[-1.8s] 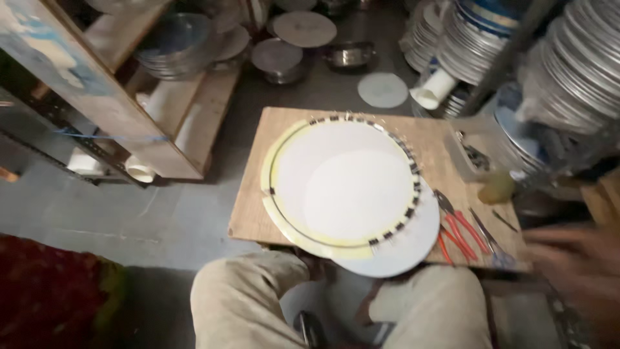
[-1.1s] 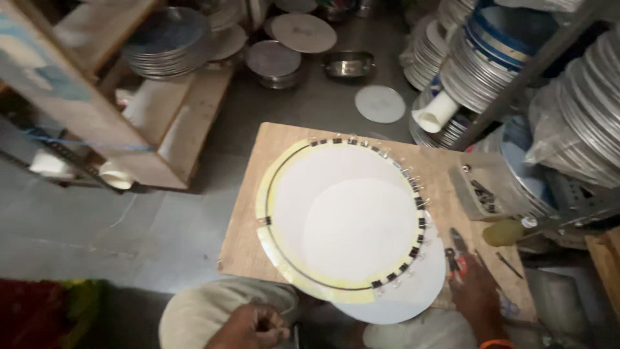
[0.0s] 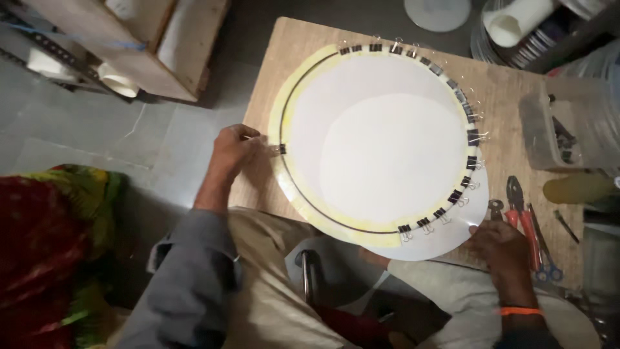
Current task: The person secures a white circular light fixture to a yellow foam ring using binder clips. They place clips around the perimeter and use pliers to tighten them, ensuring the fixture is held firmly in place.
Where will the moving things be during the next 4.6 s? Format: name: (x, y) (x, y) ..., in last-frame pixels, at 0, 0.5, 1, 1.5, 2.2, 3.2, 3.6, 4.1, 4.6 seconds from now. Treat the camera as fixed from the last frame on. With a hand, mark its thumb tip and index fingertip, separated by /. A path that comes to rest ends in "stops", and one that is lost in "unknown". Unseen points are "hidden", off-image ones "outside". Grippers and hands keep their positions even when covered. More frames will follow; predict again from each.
large white round sheet with yellow rim and ring: (374, 144) (374, 144) (374, 144) (374, 144) (374, 144) (381, 185) (376, 174) (394, 132) (394, 132)
smaller plain white disc: (407, 179) (407, 222) (407, 222) (407, 222) (407, 222) (407, 222) (407, 222) (382, 169) (393, 176)
left hand: (256, 140)/(255, 136) (139, 110)/(160, 84) (217, 97)/(201, 59) (243, 107)/(231, 69) (295, 132)/(291, 104) (273, 207)/(267, 194) (282, 200)/(279, 187) (312, 230)/(308, 221) (310, 222)/(309, 222)
right hand: (473, 232)/(476, 226) (450, 247)/(449, 232) (329, 235)/(325, 224) (319, 239)/(315, 230) (322, 229)/(319, 224) (404, 247)/(405, 238) (405, 222)/(406, 218) (392, 247)/(398, 249) (414, 236)/(417, 230)

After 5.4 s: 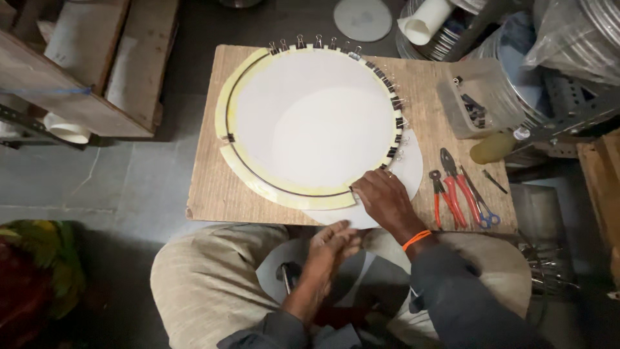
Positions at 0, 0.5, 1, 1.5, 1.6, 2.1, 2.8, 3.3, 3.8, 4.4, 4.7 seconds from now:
large white round sheet with yellow rim and ring: (309, 129) (299, 135) (293, 138) (292, 140) (292, 142) (269, 146) (264, 142) (256, 154) (280, 151) (303, 154) (301, 153)
left hand: (344, 235)/(348, 225) (316, 221)/(320, 213) (317, 214)/(316, 212) (314, 211)/(315, 211) (314, 210)/(315, 211) (314, 208)/(317, 208) (312, 211)/(315, 207) (304, 211)/(297, 206) (321, 212)/(313, 208) (320, 212)/(316, 212) (323, 211)/(319, 211)
right hand: (358, 191)/(357, 186) (347, 225)/(342, 208) (338, 227)/(337, 219) (339, 227)/(336, 223) (339, 227)/(335, 222) (330, 214)/(327, 207) (333, 187)/(339, 180) (310, 199)/(314, 181) (348, 238)/(348, 232) (338, 220)/(332, 223) (334, 220)/(328, 224)

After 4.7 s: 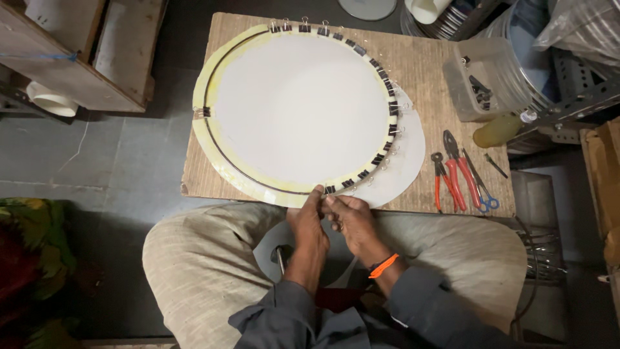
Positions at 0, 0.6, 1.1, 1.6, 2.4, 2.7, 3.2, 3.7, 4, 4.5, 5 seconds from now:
large white round sheet with yellow rim and ring: (295, 116) (294, 117) (294, 115) (300, 118) (298, 111) (305, 119) (313, 129) (321, 123) (320, 121) (317, 123) (313, 125)
black binder clip: (330, 190) (330, 190) (327, 190) (332, 196) (396, 178) stops
left hand: (318, 188)/(314, 188) (316, 190)/(314, 195) (313, 190)/(315, 194) (314, 193)/(311, 196) (307, 188)/(311, 191) (308, 192)/(314, 193) (320, 222)/(318, 231) (351, 148)/(355, 126) (347, 150)/(354, 127) stops
right hand: (330, 197)/(323, 202) (335, 200)/(329, 207) (328, 199)/(325, 206) (336, 204)/(332, 214) (342, 207)/(338, 202) (337, 198)/(335, 196) (351, 202)/(349, 200) (369, 198)/(363, 197) (368, 195)/(362, 197) (366, 193)/(366, 197) (366, 188)/(367, 198)

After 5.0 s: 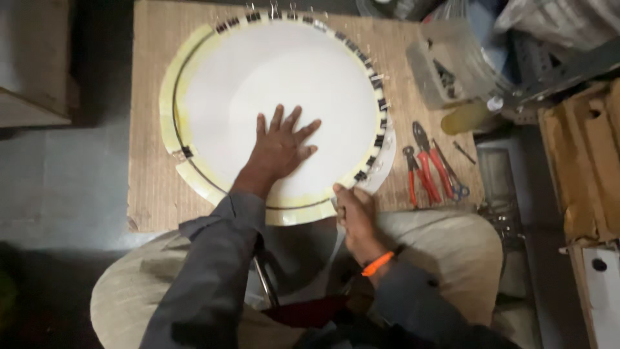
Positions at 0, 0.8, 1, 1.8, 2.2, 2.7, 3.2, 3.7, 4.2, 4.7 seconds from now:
large white round sheet with yellow rim and ring: (274, 119) (271, 116) (269, 111) (268, 120) (272, 120) (268, 119) (271, 117) (261, 114) (266, 115) (274, 118)
black binder clip: (369, 173) (369, 173) (369, 173) (369, 173) (369, 173) (369, 173) (369, 173) (369, 173) (375, 200) (340, 220)
left hand: (313, 147)/(316, 119) (290, 242)/(301, 248) (298, 221)/(304, 220) (280, 208)/(281, 210) (283, 207)/(286, 210) (287, 203)/(288, 210) (282, 202)/(289, 204) (277, 196)/(275, 200) (283, 196)/(283, 197) (304, 200)/(300, 197)
right hand: (339, 184)/(340, 195) (326, 190)/(329, 197) (316, 191)/(318, 199) (296, 205)/(300, 210) (300, 204)/(304, 211) (298, 202)/(298, 209) (304, 196)/(303, 202) (395, 187)/(397, 174) (386, 203)/(384, 196) (344, 221)/(338, 207)

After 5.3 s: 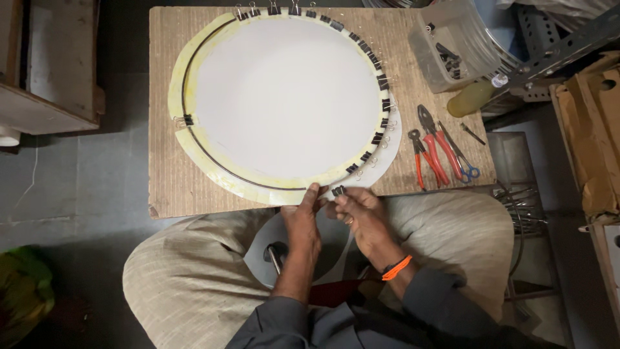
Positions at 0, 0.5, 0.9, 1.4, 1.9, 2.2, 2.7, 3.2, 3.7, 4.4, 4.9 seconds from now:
large white round sheet with yellow rim and ring: (279, 108) (279, 108) (283, 103) (273, 103) (529, 199) (497, 206) (311, 108) (270, 103) stops
black binder clip: (339, 192) (335, 181) (323, 180) stops
small orange-handled pincer pliers: (421, 156) (421, 156) (421, 156) (419, 146) (393, 177) (377, 196) (350, 228) (320, 208) (326, 203) (318, 203) (319, 200)
left hand: (314, 186)/(309, 179) (315, 187)/(308, 179) (297, 186)/(311, 182) (255, 194)/(283, 181) (451, 236)/(470, 239) (460, 247)/(458, 240) (303, 191)/(311, 186) (278, 192)/(286, 181) (287, 187)/(297, 181) (287, 186)/(304, 181) (284, 189)/(298, 183)
right hand: (341, 198)/(343, 194) (337, 187)/(347, 185) (385, 193)/(384, 185) (409, 168)/(422, 151) (492, 186)/(507, 185) (545, 230)/(547, 236) (346, 233)/(340, 229) (317, 217)/(316, 212) (326, 212)/(326, 207) (325, 211)/(325, 212) (324, 210)/(328, 213)

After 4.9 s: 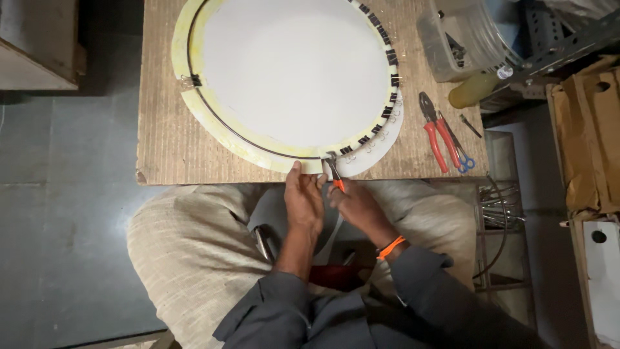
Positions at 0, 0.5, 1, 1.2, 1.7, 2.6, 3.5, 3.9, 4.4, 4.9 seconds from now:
large white round sheet with yellow rim and ring: (286, 76) (281, 71) (272, 75) (273, 82) (267, 80) (274, 80) (280, 84) (286, 87) stops
small orange-handled pincer pliers: (335, 174) (334, 171) (326, 176) (321, 181) (319, 183) (326, 181) (333, 180) stops
left hand: (294, 164)/(308, 159) (314, 178)/(314, 162) (307, 161)/(307, 162) (301, 161)/(299, 174) (297, 161)/(294, 163) (310, 160)/(307, 160) (302, 160)/(302, 168) (306, 161)/(305, 166) (320, 163)/(318, 168) (319, 162)/(314, 165)
right hand: (330, 189)/(333, 194) (326, 184)/(324, 191) (321, 188)/(323, 190) (316, 190)/(322, 189) (317, 196)/(317, 188) (321, 191)/(317, 194) (328, 192)/(335, 197) (328, 192)/(324, 189) (331, 191)/(330, 201) (329, 197)/(328, 204)

